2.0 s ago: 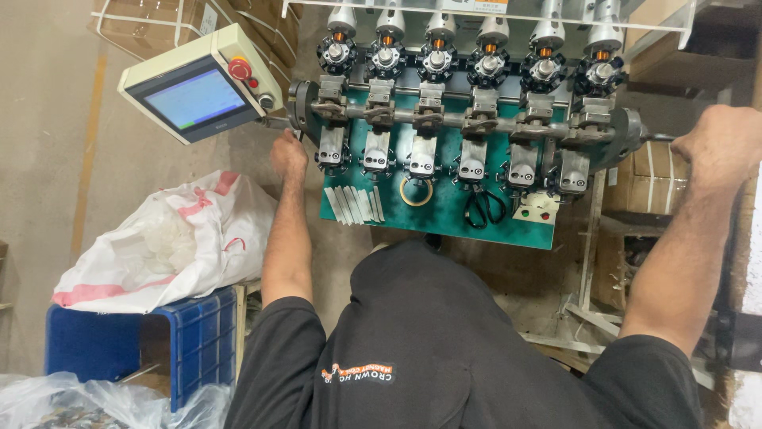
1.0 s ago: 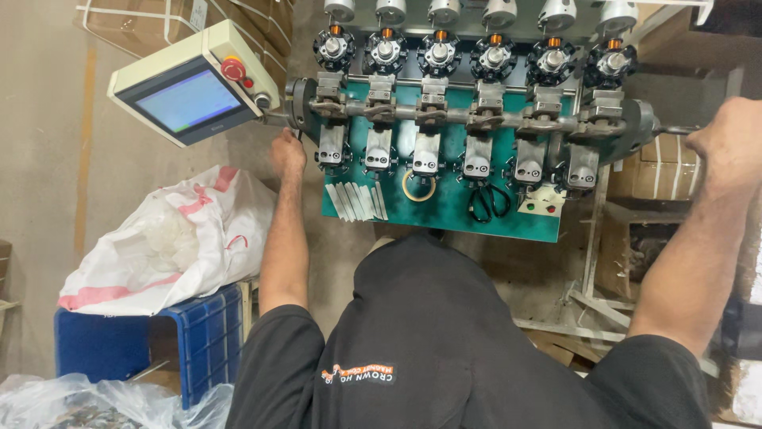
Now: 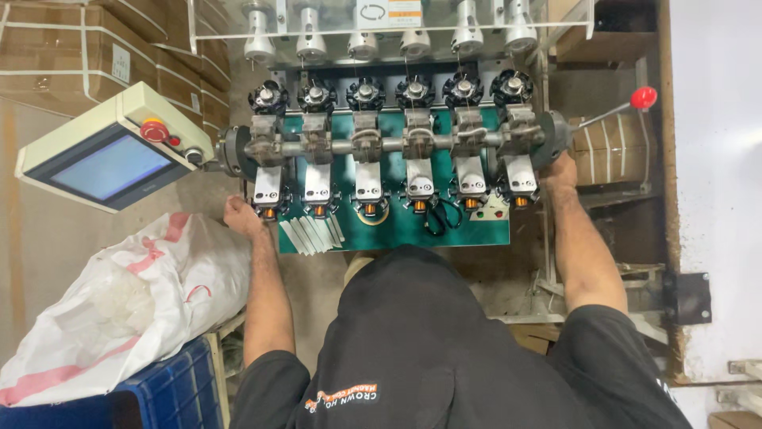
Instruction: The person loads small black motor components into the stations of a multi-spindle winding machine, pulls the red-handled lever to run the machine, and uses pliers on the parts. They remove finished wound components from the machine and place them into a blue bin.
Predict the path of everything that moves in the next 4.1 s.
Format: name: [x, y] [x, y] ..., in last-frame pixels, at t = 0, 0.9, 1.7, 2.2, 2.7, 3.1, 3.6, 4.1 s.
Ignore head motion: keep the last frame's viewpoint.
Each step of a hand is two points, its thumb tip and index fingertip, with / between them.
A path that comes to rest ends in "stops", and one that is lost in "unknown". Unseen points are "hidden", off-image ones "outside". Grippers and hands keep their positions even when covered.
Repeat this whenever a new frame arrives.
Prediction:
black-handled scissors: [439, 213] [439, 213] [437, 213] [476, 187] [534, 149] [606, 102] [570, 117] [566, 119]
left hand: [225, 188]/[238, 188] [222, 191]/[232, 181] [225, 183]/[226, 171] [224, 193]/[238, 180] [408, 234]/[410, 236] [541, 162]/[545, 159] [521, 89]/[509, 93] [511, 76]/[509, 76]
right hand: [531, 150]/[539, 142] [475, 215]/[494, 199] [428, 225]/[448, 215] [431, 192]/[449, 188] unknown

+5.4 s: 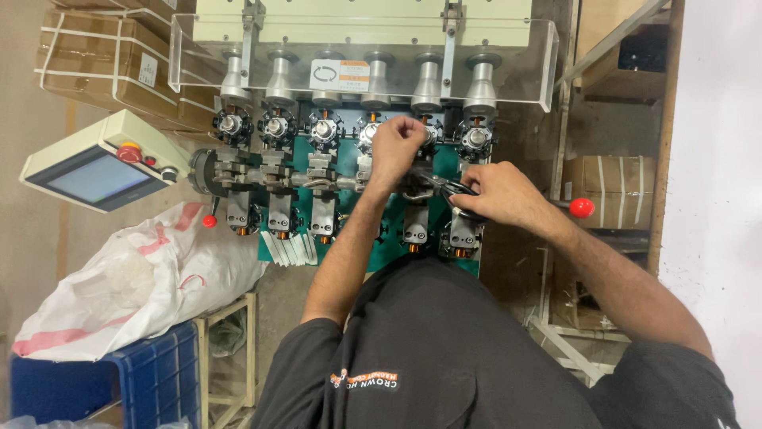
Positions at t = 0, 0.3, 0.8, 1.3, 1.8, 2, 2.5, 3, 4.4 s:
black-handled scissors: [448, 187] [470, 201] [429, 180] [405, 189] [393, 182] [354, 173] [361, 184] [346, 170] [263, 165]
left hand: [421, 131]/[420, 131] [402, 141]/[403, 139] [376, 142]/[369, 140] [366, 126]/[367, 123] [343, 146]/[344, 137] [328, 141]/[323, 142] [317, 131]/[316, 128] [290, 140]/[286, 133] [236, 135]/[234, 137]
right hand: [456, 202]/[473, 194] [480, 215]/[493, 204] [439, 199]/[455, 181] [421, 205]/[437, 193] [405, 199]/[421, 184] [371, 193]/[389, 174] [376, 197]/[394, 186] [359, 187]/[375, 172] [282, 182]/[299, 162]

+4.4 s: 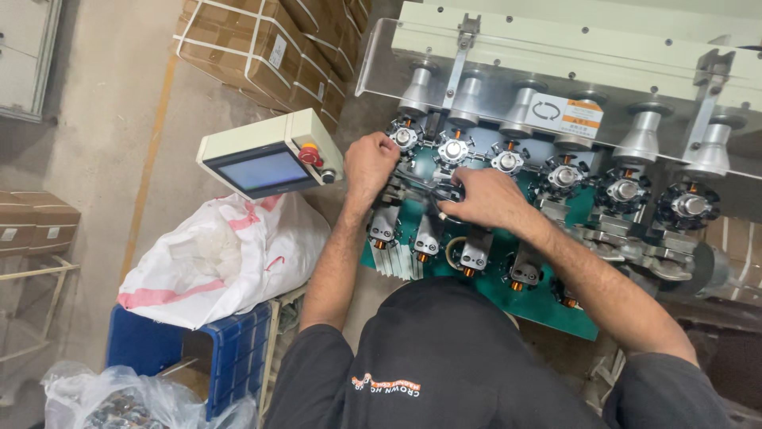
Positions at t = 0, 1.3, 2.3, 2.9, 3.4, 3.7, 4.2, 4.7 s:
black-handled scissors: [435, 188] [539, 355] [520, 282] stops
black stator with copper winding: [380, 235] [380, 235] [386, 227] [393, 234] [401, 280] [375, 270] [394, 280] [403, 282]
left hand: [396, 147]/[390, 147] [381, 163]/[388, 156] [373, 203]/[383, 202] [386, 200]/[401, 201] [404, 292]/[406, 270] [377, 255]/[385, 252] [388, 255]/[404, 262] [396, 256]/[411, 262]
right hand: [445, 207]/[460, 188] [538, 357]/[543, 350] [418, 281]/[421, 278] [416, 225]/[400, 224] [405, 254]/[407, 274] [417, 279]/[415, 273] [414, 270]/[411, 263] [420, 267]/[416, 258]

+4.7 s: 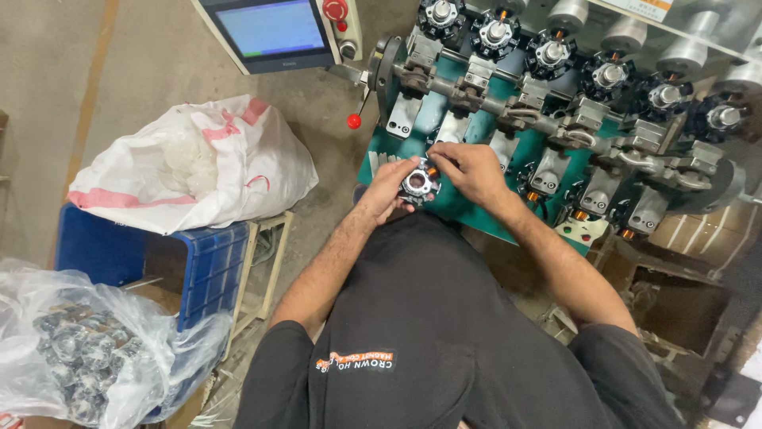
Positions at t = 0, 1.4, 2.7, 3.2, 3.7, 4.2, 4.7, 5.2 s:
black stator with copper winding: [418, 181] [376, 180] [409, 189] [394, 175] [405, 152] stops
black stator with copper winding: [444, 151] [444, 151] [444, 151] [444, 151] [444, 157] [436, 181] [399, 178] [413, 197]
left hand: [411, 156]/[424, 166] [382, 173]/[383, 173] [416, 204]/[425, 163] [408, 168]/[402, 162] [439, 116]/[451, 119] [447, 169]/[441, 153] [413, 169]/[415, 169] [410, 171]/[423, 179]
right hand: [438, 168]/[433, 159] [420, 202]/[417, 208] [438, 208]/[442, 184] [454, 190]/[445, 189] [475, 152]/[450, 156] [452, 157]/[435, 174] [439, 192]/[439, 189] [432, 187]/[427, 177]

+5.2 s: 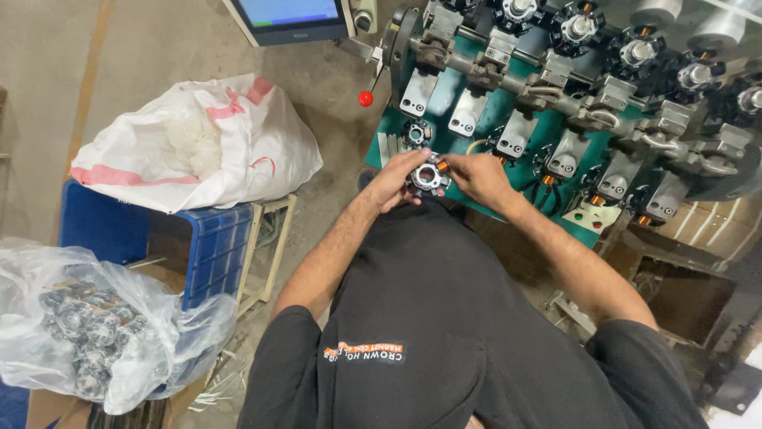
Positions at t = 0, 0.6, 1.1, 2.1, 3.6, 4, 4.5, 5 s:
black stator with copper winding: [427, 176] [419, 162] [417, 142] [397, 163] [408, 161] [427, 164] [441, 153] [428, 146]
white tape strip: hidden hidden hidden [423, 169] [427, 166] [441, 164] [484, 130] [455, 155]
left hand: [423, 150]/[436, 160] [415, 140]/[429, 151] [427, 148]/[422, 135] [408, 176]/[405, 152] [423, 177]/[422, 162] [428, 162]/[429, 157] [440, 169]/[443, 141] [442, 155]/[443, 133]
right hand: [445, 168]/[440, 157] [452, 171]/[445, 161] [427, 173]/[425, 166] [431, 175]/[438, 183] [430, 173]/[441, 149] [457, 182]/[453, 170] [497, 146]/[491, 150] [472, 172]/[474, 182]

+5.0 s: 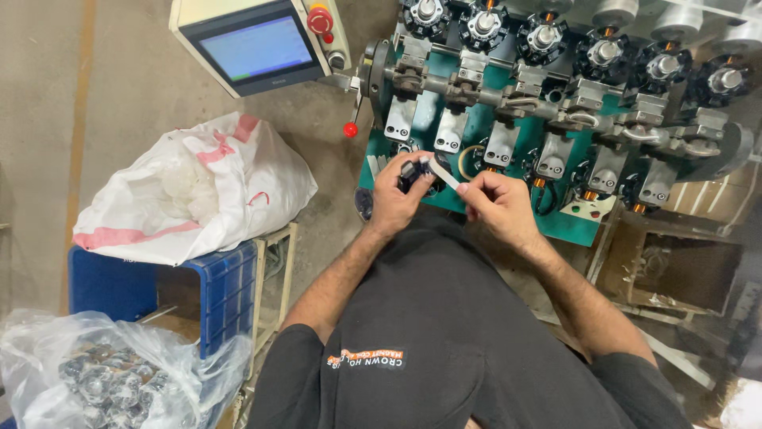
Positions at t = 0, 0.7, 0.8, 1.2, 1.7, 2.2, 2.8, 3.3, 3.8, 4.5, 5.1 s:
black stator with copper winding: [416, 174] [435, 196] [441, 198] [454, 202] [419, 201] [405, 151] stops
black stator with copper winding: [495, 161] [495, 161] [495, 161] [495, 161] [495, 161] [495, 161] [494, 163] [488, 168] [453, 179] [446, 183] [431, 178]
white tape strip: [443, 174] [454, 188] [461, 190] [471, 194] hidden hidden hidden hidden hidden hidden hidden
left hand: [431, 177]/[429, 156] [446, 198]/[447, 176] [452, 202]/[451, 179] [464, 210]/[463, 182] [422, 195]/[421, 188] [409, 136]/[404, 124] [486, 156]/[492, 148] [479, 134]/[485, 144] [455, 183]/[455, 169] [433, 159]/[444, 162] [435, 176]/[434, 167]
right hand: [462, 189]/[465, 197] [462, 200]/[463, 177] [466, 203]/[467, 178] [477, 214]/[479, 195] [426, 203]/[440, 199] [417, 155]/[419, 153] [527, 180]/[509, 176] [502, 149]/[470, 159] [474, 185]/[468, 185] [463, 173]/[465, 166] [437, 202]/[442, 202]

